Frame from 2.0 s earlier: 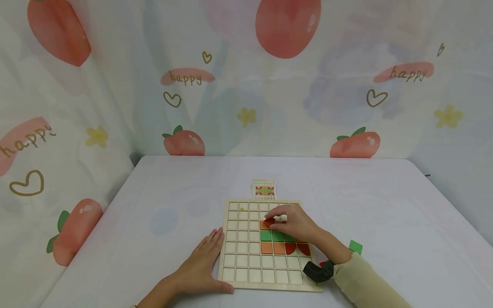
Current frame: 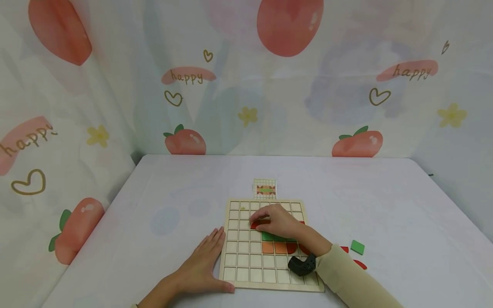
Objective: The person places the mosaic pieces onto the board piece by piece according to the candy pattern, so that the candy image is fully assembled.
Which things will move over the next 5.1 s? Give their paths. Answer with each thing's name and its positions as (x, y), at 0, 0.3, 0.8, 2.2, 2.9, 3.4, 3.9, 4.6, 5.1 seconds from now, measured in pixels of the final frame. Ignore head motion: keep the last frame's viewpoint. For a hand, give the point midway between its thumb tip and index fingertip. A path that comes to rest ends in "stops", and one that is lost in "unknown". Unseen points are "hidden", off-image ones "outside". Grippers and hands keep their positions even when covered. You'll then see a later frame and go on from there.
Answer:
right hand: (261, 225) (261, 225) (268, 224) (310, 231) (334, 229) (350, 234) (362, 240) (363, 245) (363, 245)

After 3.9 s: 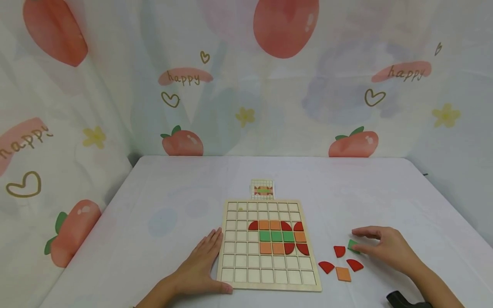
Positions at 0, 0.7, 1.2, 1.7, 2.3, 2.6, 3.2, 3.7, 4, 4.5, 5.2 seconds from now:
green square tile: (354, 246) (354, 245) (355, 245) (347, 240) (325, 231) (313, 231) (291, 228) (271, 225) (265, 228) (258, 232) (254, 234)
right hand: (358, 240) (360, 244) (360, 244) (352, 238) (332, 231) (322, 231) (298, 228) (280, 225) (273, 227) (266, 232) (262, 234)

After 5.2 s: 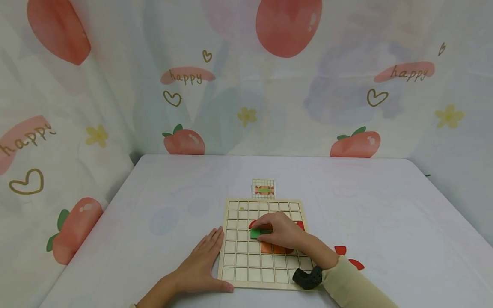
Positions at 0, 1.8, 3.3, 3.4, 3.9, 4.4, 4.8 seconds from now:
right hand: (263, 233) (262, 235) (311, 235) (316, 236) (332, 244) (341, 248) (339, 247)

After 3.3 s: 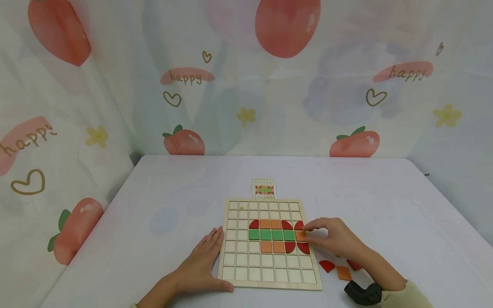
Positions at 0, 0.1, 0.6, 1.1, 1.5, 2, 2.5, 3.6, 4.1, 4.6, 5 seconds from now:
red quarter-circle tile: (340, 250) (340, 250) (340, 249) (339, 249) (338, 247) (333, 244) (333, 245) (305, 241) (292, 241) (281, 241) (272, 242)
right hand: (311, 234) (316, 235) (332, 243) (341, 247) (338, 246) (337, 243) (340, 244) (313, 240) (300, 241) (290, 242) (280, 242)

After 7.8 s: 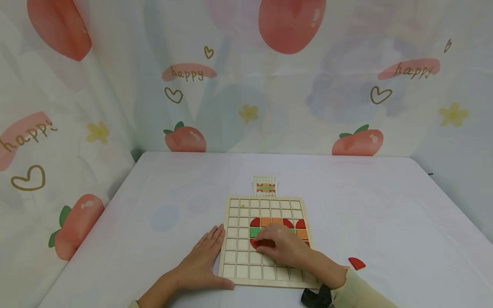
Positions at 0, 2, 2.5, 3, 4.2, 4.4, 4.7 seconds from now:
red quarter-circle tile: (327, 267) (327, 267) (326, 261) (324, 250) (318, 243) (309, 241) (298, 234)
right hand: (264, 246) (330, 261) (331, 262) (329, 251) (321, 242) (314, 239) (302, 234)

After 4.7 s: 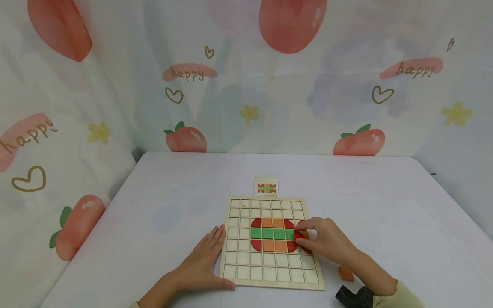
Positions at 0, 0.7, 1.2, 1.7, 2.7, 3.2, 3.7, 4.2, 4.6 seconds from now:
red quarter-circle tile: (299, 234) (275, 227) (264, 222) (250, 221) (246, 221) stops
right hand: (303, 235) (280, 227) (270, 223) (255, 221) (252, 220) (251, 220) (252, 221) (266, 226) (277, 231)

